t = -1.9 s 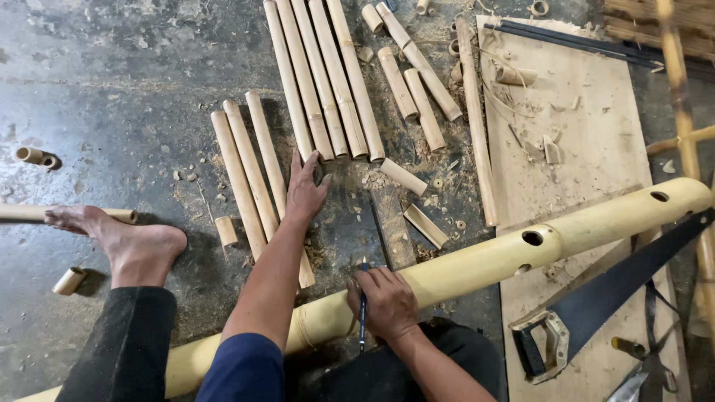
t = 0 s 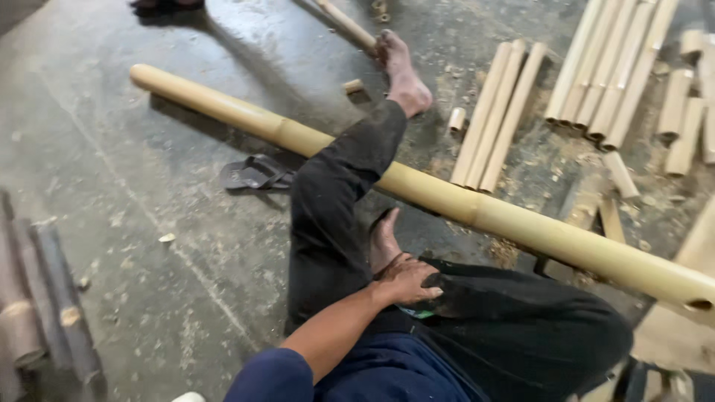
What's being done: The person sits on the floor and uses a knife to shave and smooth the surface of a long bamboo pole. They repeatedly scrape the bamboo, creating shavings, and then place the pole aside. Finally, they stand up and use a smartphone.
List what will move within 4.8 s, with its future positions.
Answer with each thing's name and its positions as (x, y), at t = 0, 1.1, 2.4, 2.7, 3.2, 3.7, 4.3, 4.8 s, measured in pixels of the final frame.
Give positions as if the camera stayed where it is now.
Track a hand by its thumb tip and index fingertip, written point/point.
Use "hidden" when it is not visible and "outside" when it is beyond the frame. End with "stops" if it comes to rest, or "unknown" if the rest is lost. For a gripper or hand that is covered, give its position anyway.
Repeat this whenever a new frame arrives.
long pointed knife: outside outside outside outside outside (461, 211) (473, 229) (482, 211)
thin bamboo stick: (480, 114) (477, 117) hidden (373, 268) (362, 293) (361, 300) (372, 307) (373, 299)
left hand: (442, 297)/(439, 275) (486, 186)/(479, 175) unknown
right hand: (560, 378)/(559, 396) outside outside outside (604, 380)/(634, 378) (475, 246)/(487, 225) (489, 259)/(502, 237) (499, 237)/(508, 219)

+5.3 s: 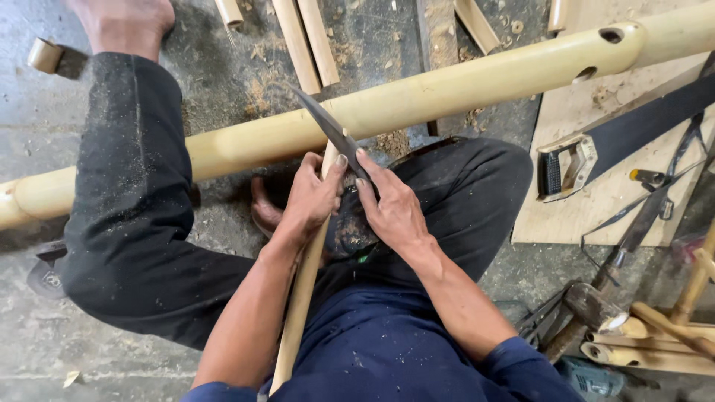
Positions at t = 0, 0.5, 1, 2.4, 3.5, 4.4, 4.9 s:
long pointed knife: (335, 135) (332, 137) (325, 127) (337, 134) (333, 143) (343, 119) (336, 113)
thin bamboo stick: (306, 270) (304, 275) (303, 273) (307, 264) (307, 265) (311, 257) (305, 260)

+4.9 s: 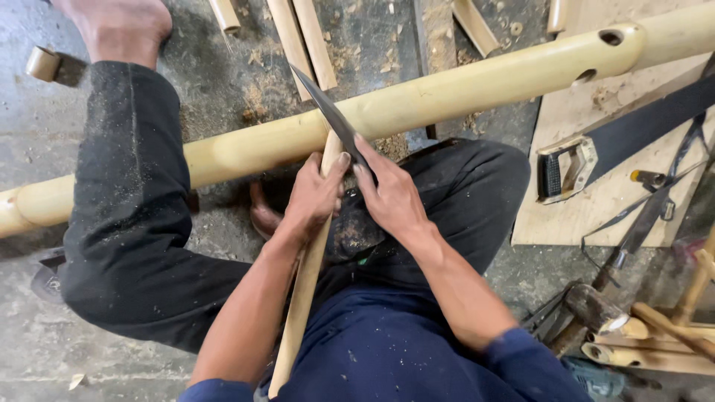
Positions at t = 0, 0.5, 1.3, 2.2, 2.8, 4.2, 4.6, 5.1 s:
long pointed knife: (336, 121) (343, 149) (335, 144) (328, 130) (322, 106) (326, 127) (341, 139) (339, 143)
left hand: (345, 161)/(341, 173) (352, 177)/(344, 171) (342, 171)/(339, 181) (345, 166)/(344, 174) (337, 170)/(338, 181) (338, 161)/(340, 175) (346, 163)/(341, 173) (343, 164)/(339, 171)
right hand: (357, 175)/(354, 142) (372, 200)/(365, 169) (352, 179)/(346, 148) (354, 181)/(347, 148) (346, 161)/(343, 124) (359, 177)/(352, 145) (370, 191)/(363, 159) (367, 190)/(359, 159)

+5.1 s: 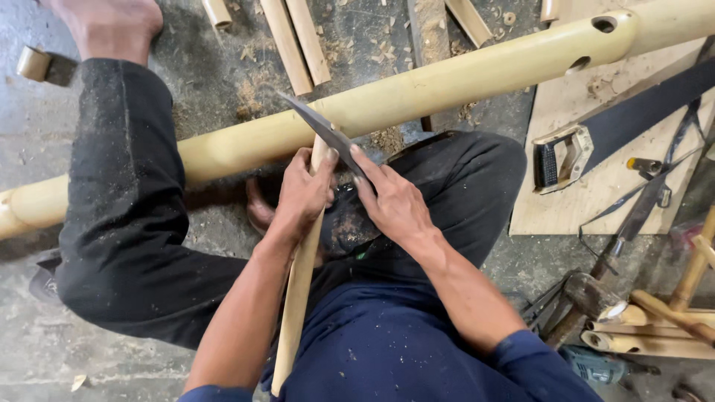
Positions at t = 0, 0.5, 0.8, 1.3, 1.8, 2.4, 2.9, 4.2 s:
long pointed knife: (331, 135) (329, 136) (331, 130) (324, 127) (507, 118) (516, 94) (516, 81) (526, 93)
thin bamboo stick: (302, 265) (304, 268) (304, 261) (299, 264) (320, 237) outside (252, 30) (252, 30)
thin bamboo stick: (286, 42) (286, 42) (286, 42) (286, 42) (286, 42) (286, 42) (286, 42) outside
short bamboo offcut: (217, 12) (217, 12) (217, 12) (217, 12) (217, 12) (203, 2) outside outside
left hand: (335, 157)/(332, 164) (340, 163)/(337, 166) (336, 156)/(335, 163) (333, 153)/(333, 159) (325, 263)/(327, 232) (234, 51)/(242, 59) (218, 58)/(219, 31) outside
right hand: (360, 182)/(352, 150) (362, 186)/(351, 153) (363, 177)/(354, 146) (354, 171)/(346, 140) (491, 157)/(503, 118) (509, 145)/(509, 119) (506, 139)/(494, 138) (514, 149)/(518, 117)

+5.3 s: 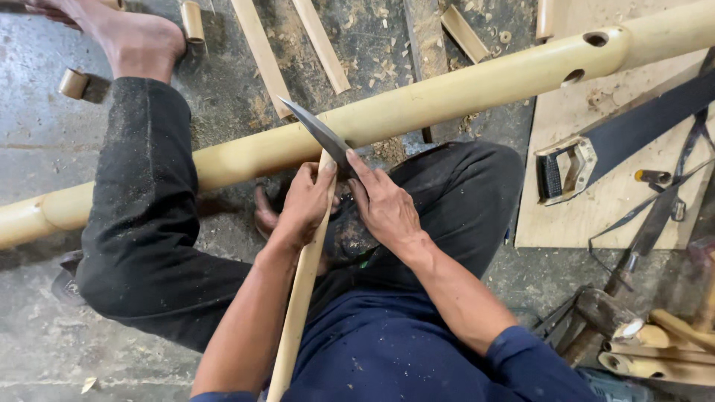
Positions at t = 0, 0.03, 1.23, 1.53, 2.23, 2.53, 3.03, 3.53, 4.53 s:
long pointed knife: (326, 137) (326, 138) (319, 128) (333, 153) (321, 115) (325, 128) (326, 128) (318, 114) (311, 116)
left hand: (331, 167)/(329, 176) (332, 168)/(330, 176) (330, 166)/(333, 178) (342, 181)/(332, 176) (334, 162)/(332, 179) (334, 168)/(338, 181) (336, 166)/(337, 182) (334, 161)/(333, 181) (328, 162)/(328, 179)
right hand: (354, 188)/(351, 156) (355, 188)/(351, 156) (350, 172)/(342, 144) (363, 201)/(356, 172) (344, 163)/(338, 137) (353, 183)/(346, 153) (352, 175)/(345, 148) (342, 164)/(335, 135) (338, 165)/(331, 139)

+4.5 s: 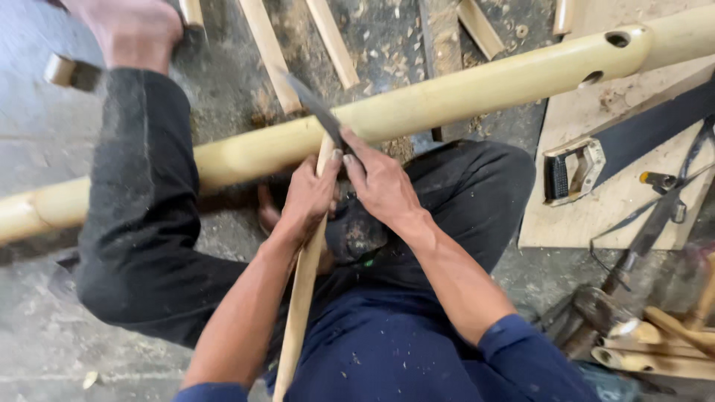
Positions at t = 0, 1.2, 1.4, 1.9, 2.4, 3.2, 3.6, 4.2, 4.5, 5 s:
long pointed knife: (323, 114) (328, 119) (332, 128) (331, 135) (328, 122) (341, 135) (346, 160) (339, 153) (322, 137) (335, 116)
thin bamboo stick: (305, 268) (309, 269) (304, 271) (306, 274) (311, 250) (308, 263) (307, 284) (307, 278) stops
left hand: (338, 160)/(336, 177) (346, 160)/(343, 177) (338, 162)/(341, 179) (339, 166)/(340, 178) (333, 156)/(335, 177) (336, 167)/(333, 180) (348, 175)/(343, 177) (349, 178)/(341, 179) (341, 171)/(342, 183) (338, 167)/(340, 184)
right hand: (351, 166)/(342, 137) (358, 161)/(348, 132) (365, 179)/(357, 147) (360, 186)/(353, 155) (353, 173)/(345, 143) (362, 187)/(356, 156) (377, 202)/(369, 170) (369, 202)/(361, 170) (357, 186)/(348, 157) (358, 168)/(351, 139)

